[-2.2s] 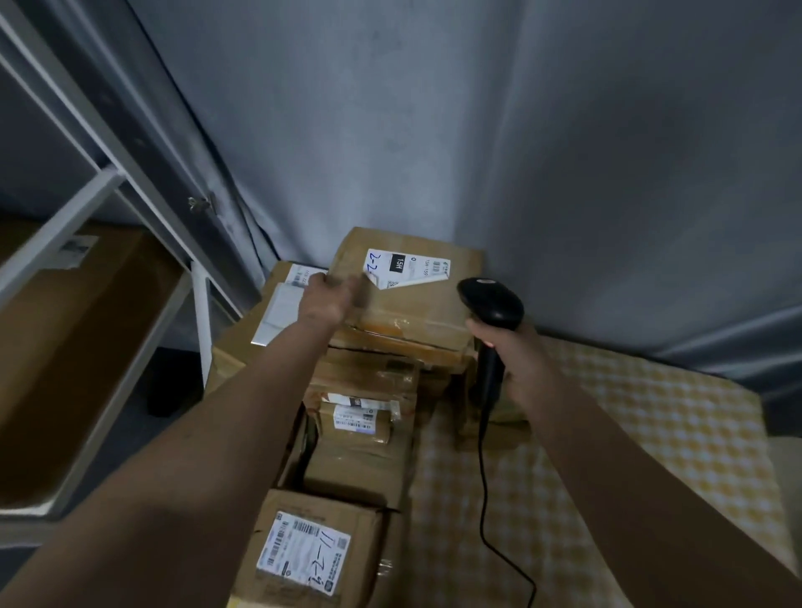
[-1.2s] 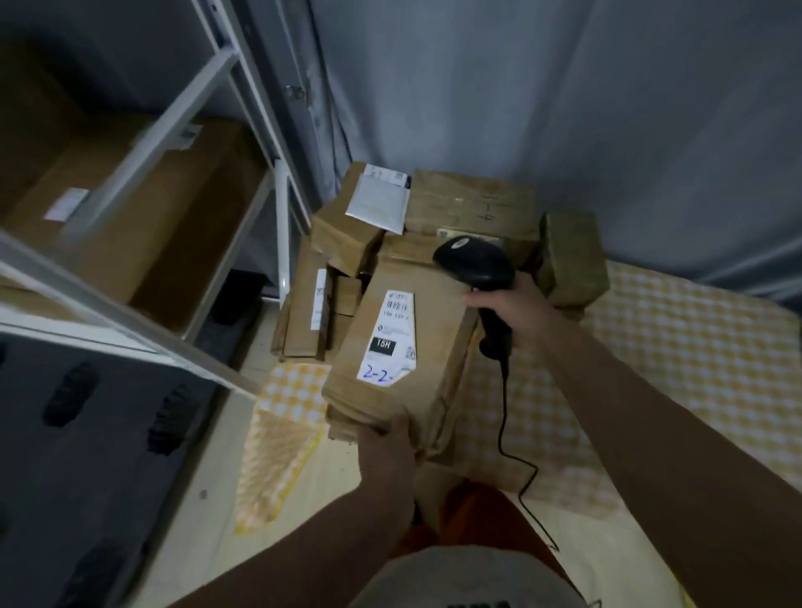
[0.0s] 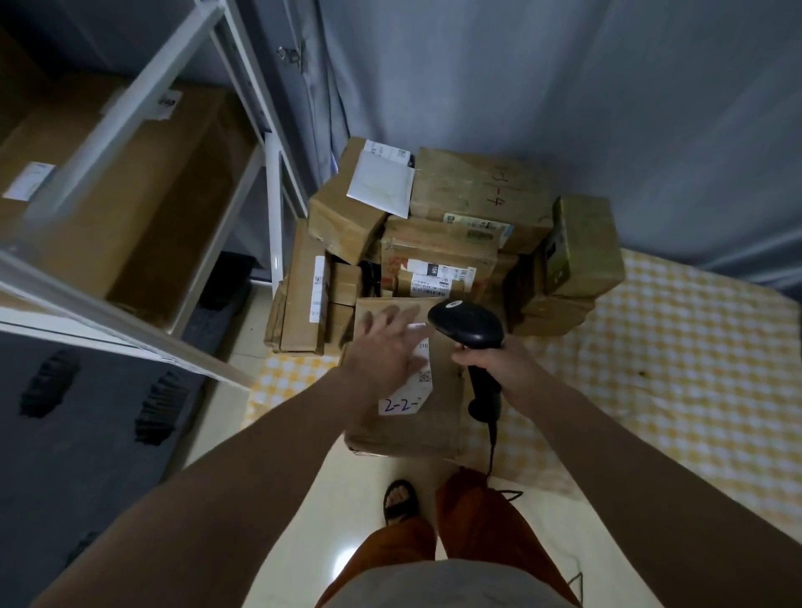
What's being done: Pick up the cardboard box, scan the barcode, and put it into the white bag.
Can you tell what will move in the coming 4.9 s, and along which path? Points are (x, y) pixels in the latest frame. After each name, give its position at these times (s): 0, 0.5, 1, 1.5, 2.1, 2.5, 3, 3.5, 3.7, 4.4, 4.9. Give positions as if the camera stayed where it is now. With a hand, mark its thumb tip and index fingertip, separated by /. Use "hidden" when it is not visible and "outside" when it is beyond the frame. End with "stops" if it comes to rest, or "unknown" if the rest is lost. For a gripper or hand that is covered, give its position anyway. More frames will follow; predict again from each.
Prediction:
black corded barcode scanner: (472, 338) (481, 354) (469, 361) (471, 359) (471, 360) (474, 371) (624, 382) outside outside hidden hidden
flat cardboard box with peeling label marked 2-2: (407, 379) (411, 384) (413, 383) (412, 384) (412, 383) (408, 383) (500, 362) (787, 525) outside outside outside
left hand: (427, 359)/(434, 316) (429, 332)/(399, 302) (424, 329)/(389, 307) (428, 328)/(393, 332) (420, 325)/(365, 297) (414, 353)/(361, 349) (545, 342)/(472, 326) outside outside outside outside
right hand: (446, 361)/(451, 347) (456, 376)/(462, 371) (430, 364)/(439, 376) (432, 364)/(442, 379) (440, 370)/(444, 364) (443, 372)/(453, 369) (589, 382)/(594, 376) outside outside unknown

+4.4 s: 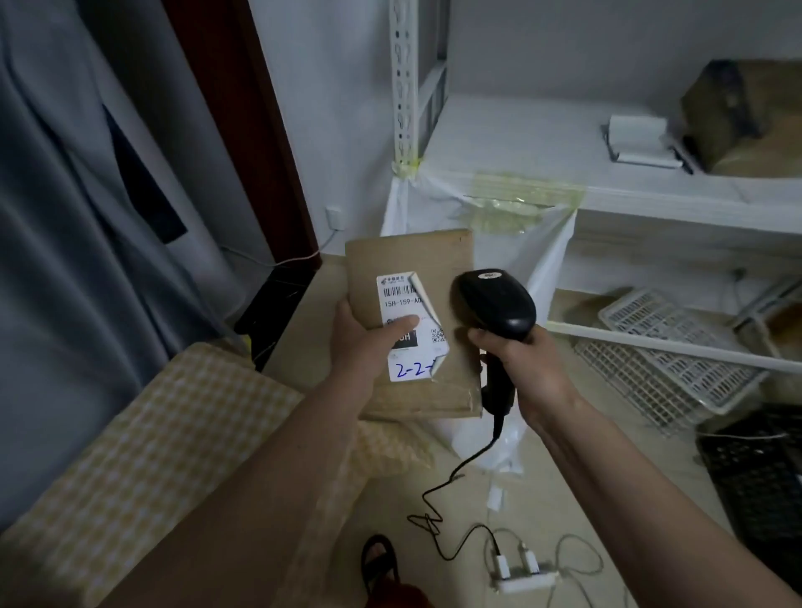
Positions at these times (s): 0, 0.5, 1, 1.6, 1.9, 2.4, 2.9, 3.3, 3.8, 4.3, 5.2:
black corded barcode scanner: (497, 318) (483, 213) (482, 259) (516, 297) (495, 298) (433, 291) (270, 343) (149, 523) outside outside outside
flat cardboard box with peeling label marked 2-2: (415, 323) (446, 236) (450, 306) (482, 364) (500, 351) (500, 351) (500, 351) hidden hidden hidden hidden
left hand: (415, 322)/(369, 297) (416, 217)/(381, 188) (438, 267)/(414, 249) (467, 336)/(458, 338) (443, 360)/(428, 365) (401, 320)/(395, 317) (231, 409)/(215, 401) outside outside outside outside
right hand: (469, 334)/(474, 321) (457, 227)/(463, 215) (469, 266)/(470, 262) (502, 304)/(502, 303) (479, 304)/(484, 304) (420, 305)/(423, 303) (261, 369)/(264, 363) (151, 562)/(154, 557) outside outside outside

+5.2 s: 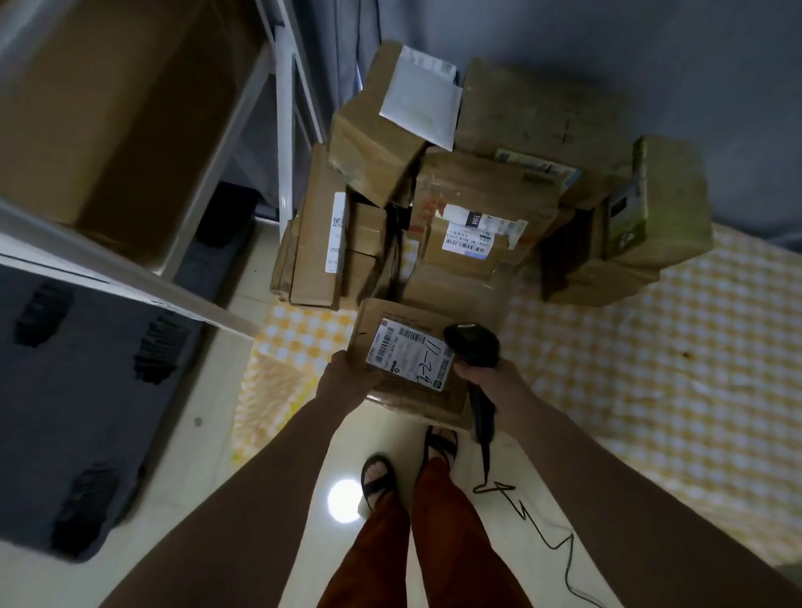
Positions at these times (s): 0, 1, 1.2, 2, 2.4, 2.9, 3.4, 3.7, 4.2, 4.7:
black corded barcode scanner: (474, 353) (436, 377) (432, 376) (439, 380) (474, 400) (560, 391) outside outside outside hidden
cardboard box with label marked 2-2-11: (411, 357) (417, 378) (417, 379) (417, 378) (416, 381) (481, 365) (652, 413) outside outside outside
left hand: (376, 377)/(352, 360) (392, 404)/(361, 352) (393, 406)/(360, 351) (392, 405)/(358, 351) (393, 407)/(357, 361) (464, 364)/(427, 330) (643, 426)/(579, 368) outside outside outside
right hand: (448, 366)/(457, 360) (432, 407)/(430, 385) (431, 407)/(426, 385) (433, 413)/(424, 373) (446, 423)/(452, 401) (525, 411)/(524, 390) (751, 512)/(748, 481) outside outside outside

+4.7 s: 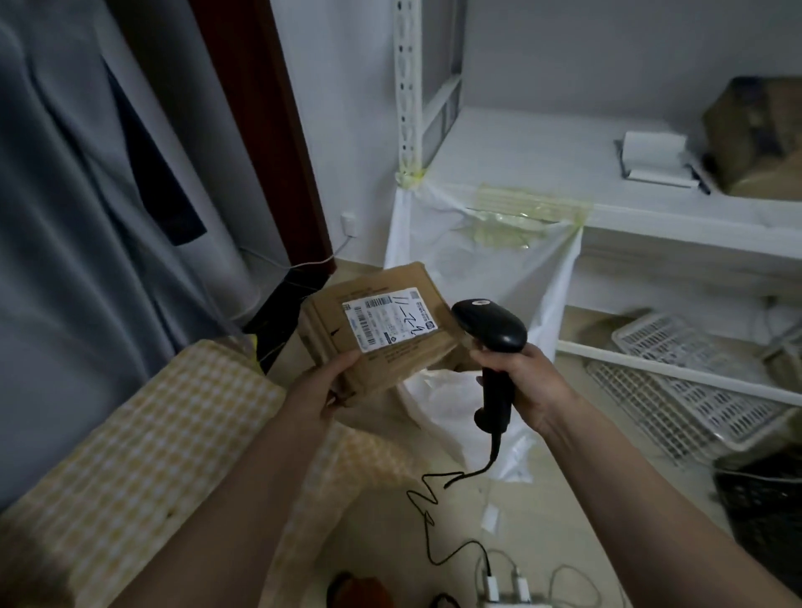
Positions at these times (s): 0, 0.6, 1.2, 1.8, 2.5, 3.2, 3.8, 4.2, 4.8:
black corded barcode scanner: (494, 338) (517, 271) (495, 296) (489, 299) (446, 315) (155, 557) outside outside outside
cardboard box with label marked 2-2-11: (382, 330) (446, 272) (433, 307) (418, 316) hidden hidden hidden hidden hidden
left hand: (357, 357)/(356, 355) (450, 288)/(420, 270) (430, 321)/(445, 299) (434, 333)/(419, 330) (393, 346)/(384, 344) outside outside outside outside
right hand: (470, 357)/(471, 345) (497, 281)/(499, 279) (480, 298)/(482, 305) (473, 305)/(476, 305) (428, 332)/(430, 325) (144, 607)/(151, 595) outside outside outside

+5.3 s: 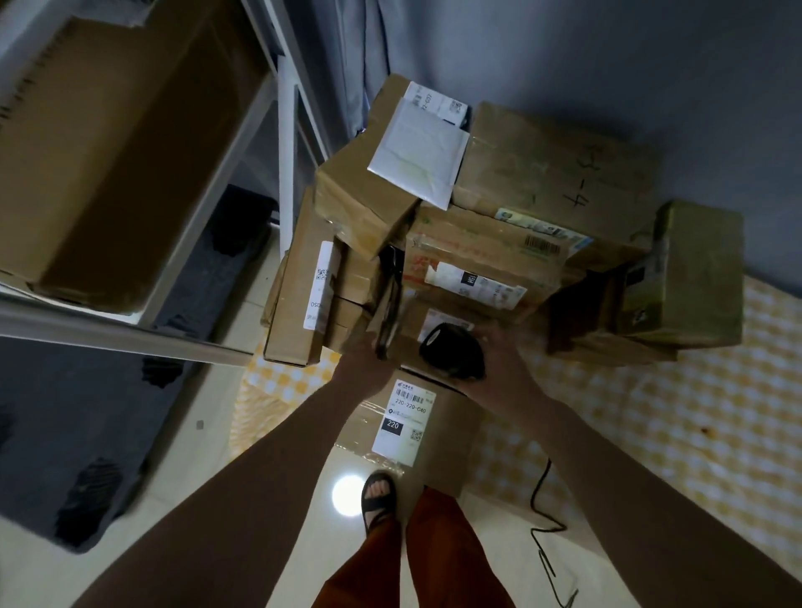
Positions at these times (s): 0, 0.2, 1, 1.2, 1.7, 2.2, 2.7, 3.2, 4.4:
black corded barcode scanner: (452, 352) (459, 373) (503, 378) (523, 386) (528, 457) (469, 531) (457, 529) outside hidden
small cardboard box with white label: (429, 328) (430, 345) (438, 361) (447, 355) (396, 318) (358, 282) (360, 291) (435, 359) outside
left hand: (403, 357)/(379, 340) (409, 335)/(393, 333) (408, 372)/(406, 362) (416, 380)/(418, 365) (341, 382)/(328, 405) (293, 358)/(301, 350) (302, 360)/(302, 358) (391, 403)/(396, 393) outside
right hand: (453, 383)/(458, 348) (463, 404)/(456, 364) (474, 398)/(484, 380) (480, 411)/(490, 381) (486, 486)/(505, 511) (435, 574)/(437, 569) (418, 578)/(417, 552) outside unknown

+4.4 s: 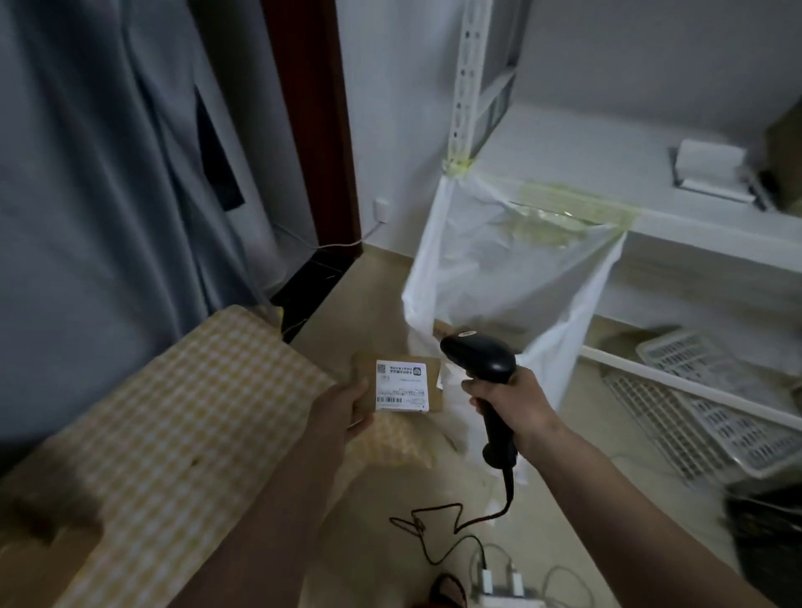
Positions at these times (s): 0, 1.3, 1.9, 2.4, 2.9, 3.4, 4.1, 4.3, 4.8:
black corded barcode scanner: (484, 370) (519, 309) (420, 342) (205, 502) outside outside outside outside outside
small cardboard box with white label: (399, 385) (469, 319) hidden hidden hidden hidden hidden hidden hidden
left hand: (367, 384)/(367, 389) (450, 312)/(455, 312) (346, 382)/(341, 372) outside outside outside outside outside outside
right hand: (465, 391)/(467, 383) (503, 317)/(505, 317) (409, 364)/(412, 363) (203, 550)/(217, 540) outside outside outside outside outside

